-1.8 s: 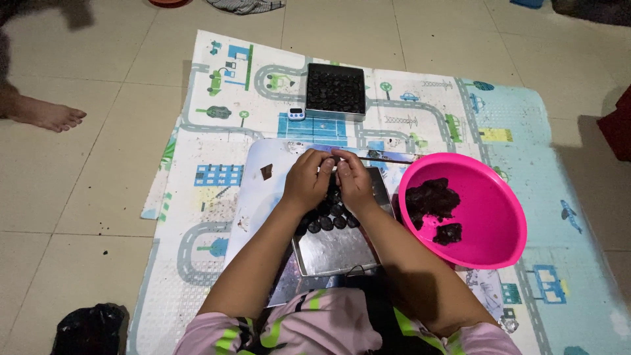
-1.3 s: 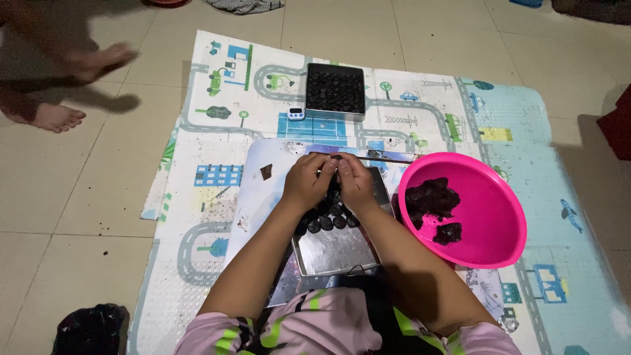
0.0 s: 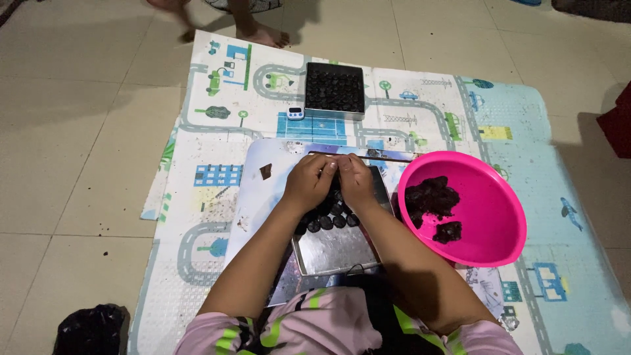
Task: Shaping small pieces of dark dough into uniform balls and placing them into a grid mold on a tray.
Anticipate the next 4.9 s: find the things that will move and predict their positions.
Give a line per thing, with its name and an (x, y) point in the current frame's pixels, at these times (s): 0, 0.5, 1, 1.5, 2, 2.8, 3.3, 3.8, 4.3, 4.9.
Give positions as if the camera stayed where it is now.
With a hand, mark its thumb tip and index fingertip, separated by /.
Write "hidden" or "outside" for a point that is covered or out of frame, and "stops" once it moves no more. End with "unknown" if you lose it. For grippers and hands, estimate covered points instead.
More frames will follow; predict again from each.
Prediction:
left hand: (334, 162)/(336, 166) (339, 172)/(341, 148) (336, 163)/(332, 162) (335, 162)/(331, 172) (336, 163)/(330, 173) (338, 167)/(334, 172) (335, 168)/(333, 170) (333, 170)/(333, 162) (333, 173)/(339, 154) (325, 170)/(336, 145)

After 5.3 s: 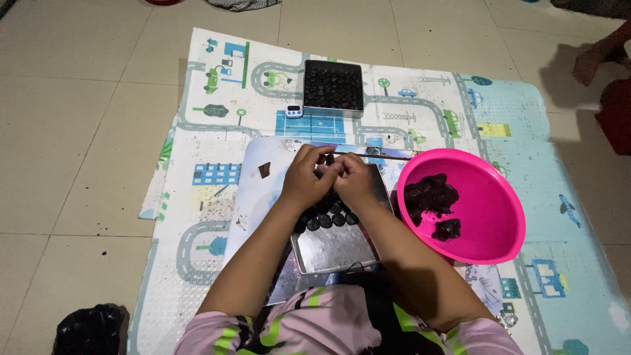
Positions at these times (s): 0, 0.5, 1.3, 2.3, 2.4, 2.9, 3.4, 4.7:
left hand: (337, 166)/(334, 148) (328, 159)/(325, 140) (330, 157)/(326, 171) (330, 159)/(325, 170) (332, 160)/(326, 170) (331, 156)/(326, 167) (332, 155)/(329, 169) (335, 164)/(328, 176)
right hand: (331, 166)/(331, 168) (329, 163)/(330, 145) (328, 165)/(331, 153) (327, 167)/(327, 148) (329, 165)/(328, 149) (330, 168)/(326, 147) (331, 166)/(329, 154) (333, 166)/(328, 154)

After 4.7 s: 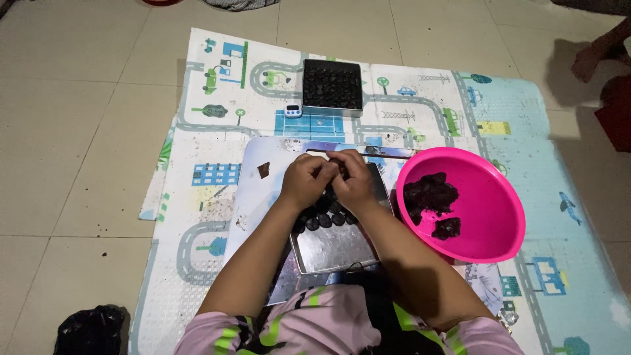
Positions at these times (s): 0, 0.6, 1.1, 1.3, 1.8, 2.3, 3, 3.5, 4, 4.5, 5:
small dark dough ball: (332, 162) (324, 160) (317, 158) (317, 158) (316, 157) (319, 160) hidden hidden hidden hidden hidden
left hand: (334, 164)/(327, 176) (328, 157)/(326, 172) (326, 156)/(325, 153) (326, 157)/(326, 152) (329, 155)/(322, 148) (333, 160)/(327, 155) (336, 167)/(328, 168) (337, 171)/(340, 171) (340, 171)/(342, 169) (339, 172)/(339, 173) (341, 175)/(336, 182)
right hand: (332, 165)/(327, 154) (337, 168)/(336, 178) (343, 162)/(344, 182) (335, 170)/(332, 170) (334, 161)/(329, 164) (337, 158)/(331, 154) (351, 155)/(335, 169) (350, 156)/(334, 161) stops

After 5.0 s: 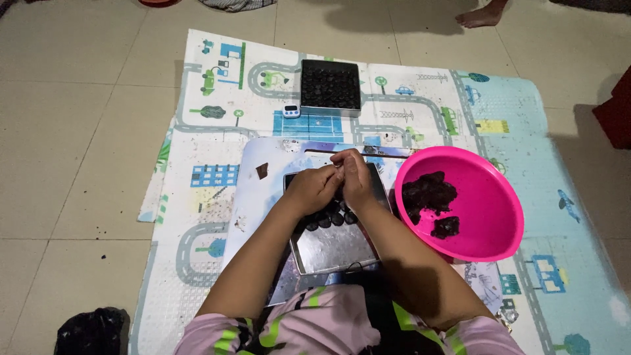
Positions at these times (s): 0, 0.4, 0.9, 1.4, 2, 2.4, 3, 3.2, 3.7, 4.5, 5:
left hand: (340, 174)/(335, 181) (335, 177)/(336, 177) (331, 179)/(337, 179) (331, 182)/(335, 184) (329, 180)/(342, 176) (331, 164)/(329, 138) (334, 162)/(329, 151) (327, 157)/(328, 154) (328, 157)/(327, 153) (327, 156)/(331, 158) (324, 157)/(333, 152)
right hand: (349, 157)/(332, 162) (348, 157)/(329, 162) (343, 160)/(327, 165) (341, 159)/(326, 162) (344, 158)/(330, 160) (340, 157)/(330, 152) (346, 153)/(336, 159) (345, 155)/(334, 152) (337, 160)/(341, 144) (333, 160)/(330, 180) (330, 159)/(327, 182)

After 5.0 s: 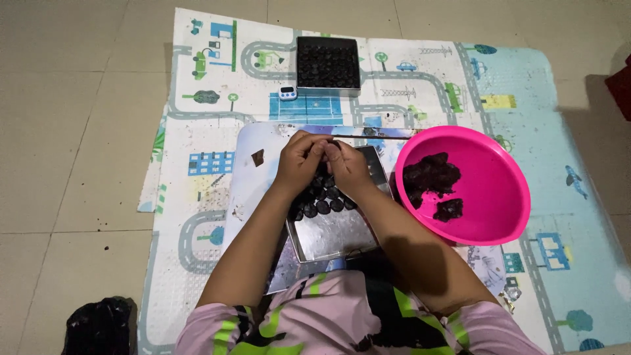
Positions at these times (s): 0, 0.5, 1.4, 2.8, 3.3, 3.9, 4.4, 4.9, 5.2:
small dark dough ball: (332, 145) (330, 142) (332, 154) (332, 137) (330, 139) (329, 141) (343, 136) (342, 204) (356, 203)
left hand: (322, 141)/(331, 136) (329, 146)/(328, 151) (329, 147)/(324, 167) (328, 145)/(326, 126) (325, 144)/(326, 125) (327, 145)/(328, 127) (314, 140)/(314, 121) (323, 153)/(324, 147) (327, 152)/(327, 147)
right hand: (328, 144)/(326, 167) (339, 143)/(333, 162) (344, 143)/(335, 164) (342, 147)/(342, 129) (343, 145)/(339, 132) (342, 147)/(340, 136) (349, 142)/(353, 131) (354, 214)/(343, 204) (362, 204)/(360, 200)

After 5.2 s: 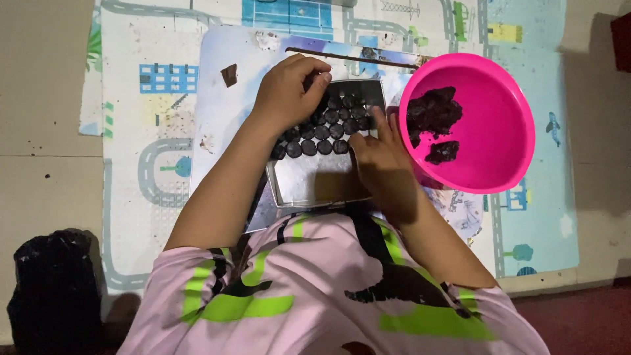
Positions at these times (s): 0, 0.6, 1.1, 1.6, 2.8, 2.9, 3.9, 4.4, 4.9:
rough lump of dark dough: (443, 152) (443, 152) (443, 152) (445, 152) (437, 153) (437, 153) (451, 150) (451, 151) (457, 153)
left hand: (325, 78)/(325, 72) (327, 81)/(328, 77) (327, 78)/(329, 77) (329, 78)/(330, 78) (331, 81)/(332, 81) (331, 82)/(333, 81) stops
right hand: (359, 148)/(357, 143) (356, 149)/(358, 142) (354, 197)/(354, 182) (456, 163)/(455, 137) (448, 163)/(448, 146) (447, 164)/(449, 148) (468, 153)/(458, 138) (471, 152)/(469, 148) (512, 149)/(530, 120)

